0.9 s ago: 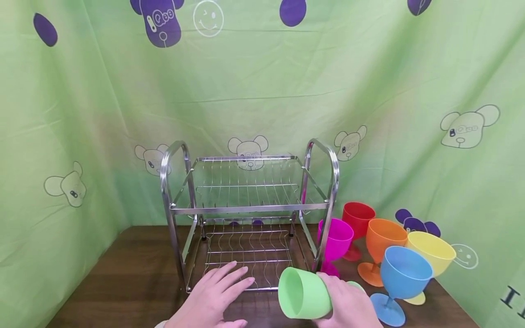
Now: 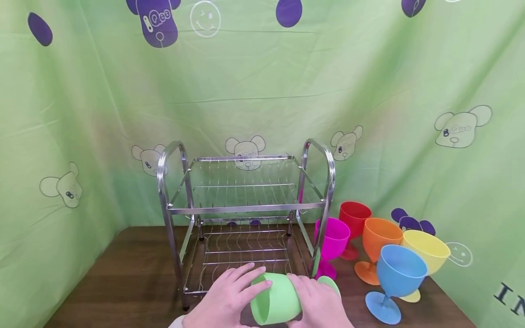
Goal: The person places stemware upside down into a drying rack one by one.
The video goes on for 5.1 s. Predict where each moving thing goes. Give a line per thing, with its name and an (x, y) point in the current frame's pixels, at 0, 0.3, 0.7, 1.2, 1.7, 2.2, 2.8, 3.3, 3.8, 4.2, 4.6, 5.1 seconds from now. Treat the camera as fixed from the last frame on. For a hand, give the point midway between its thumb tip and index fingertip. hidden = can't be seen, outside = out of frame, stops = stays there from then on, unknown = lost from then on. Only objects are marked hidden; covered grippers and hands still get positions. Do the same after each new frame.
green plastic goblet: (284, 297) (278, 295) (274, 286) (272, 286) (272, 280) (273, 276) (275, 275) (279, 277) (277, 274) (277, 271) (275, 266) (267, 255)
left hand: (283, 307) (281, 304) (271, 298) (267, 298) (262, 292) (262, 290) (264, 290) (267, 294) (267, 293) (271, 286) (271, 283) (262, 275)
right hand: (301, 297) (296, 291) (292, 288) (290, 288) (293, 291) (301, 282) (303, 274) (300, 271) (298, 272) (296, 269) (292, 264) (283, 253)

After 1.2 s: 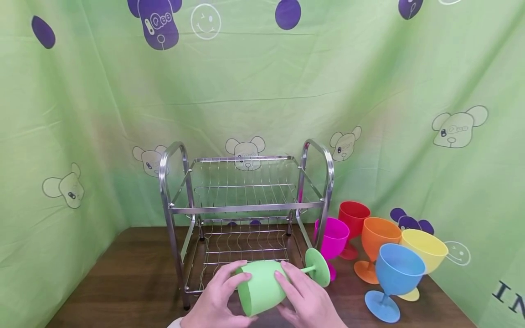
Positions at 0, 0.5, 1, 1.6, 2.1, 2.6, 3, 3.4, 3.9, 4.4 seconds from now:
green plastic goblet: (272, 284) (272, 278) (274, 274) (275, 274) (279, 275) (277, 272) (277, 270) (275, 265) (267, 254) (269, 229)
left hand: (267, 297) (263, 290) (262, 288) (265, 288) (268, 292) (267, 291) (271, 284) (271, 282) (262, 273) (203, 249)
right hand: (290, 286) (293, 289) (301, 280) (303, 272) (300, 269) (298, 270) (296, 268) (292, 262) (283, 252) (287, 225)

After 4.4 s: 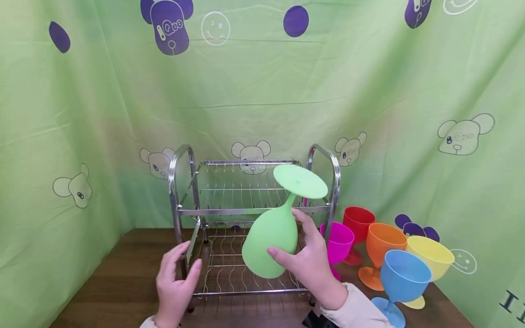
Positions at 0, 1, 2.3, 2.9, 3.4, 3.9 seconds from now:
green plastic goblet: (276, 232) (271, 175) (237, 143) (234, 140) (228, 137) (225, 134)
left hand: (209, 251) (194, 241) (197, 243) stops
right hand: (293, 229) (286, 169) (252, 135) (246, 133) (241, 128) (238, 127)

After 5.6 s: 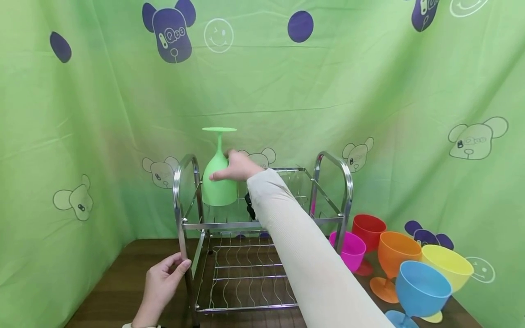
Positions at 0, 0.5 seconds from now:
right hand: (232, 167) (231, 181)

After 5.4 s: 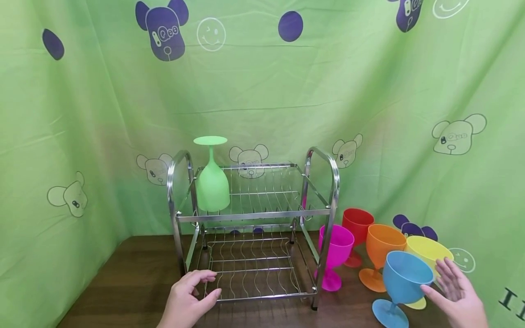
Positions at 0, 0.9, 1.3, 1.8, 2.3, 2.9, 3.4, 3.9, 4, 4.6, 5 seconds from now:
blue plastic goblet: (404, 287) (402, 285) (401, 284) (397, 281) (380, 285) (355, 293) (334, 297) (313, 294) (309, 294) (293, 295) (291, 295)
left hand: (234, 282) (241, 284) (241, 285) (244, 287) (253, 289) (261, 289) (263, 291) (275, 288) (279, 288) (295, 293) (297, 296)
right hand: (445, 269) (416, 281) (415, 279) (411, 276) (390, 282) (366, 294) (343, 298) (326, 295) (321, 295) (307, 296) (303, 295)

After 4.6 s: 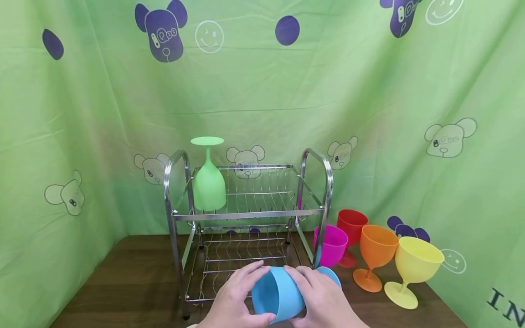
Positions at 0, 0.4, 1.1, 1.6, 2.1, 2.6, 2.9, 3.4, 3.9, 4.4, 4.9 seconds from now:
blue plastic goblet: (286, 292) (283, 292) (280, 281) (281, 276) (283, 275) (284, 275) (284, 276) (289, 277) (285, 276) (282, 271) (276, 252)
left hand: (288, 290) (290, 294) (280, 285) (277, 285) (278, 288) (279, 290) (278, 290) (285, 291) (282, 290) (279, 286) (264, 271)
right hand: (300, 294) (296, 293) (309, 278) (309, 280) (303, 274) (301, 273) (305, 276) (310, 276) (303, 273) (297, 267) (293, 245)

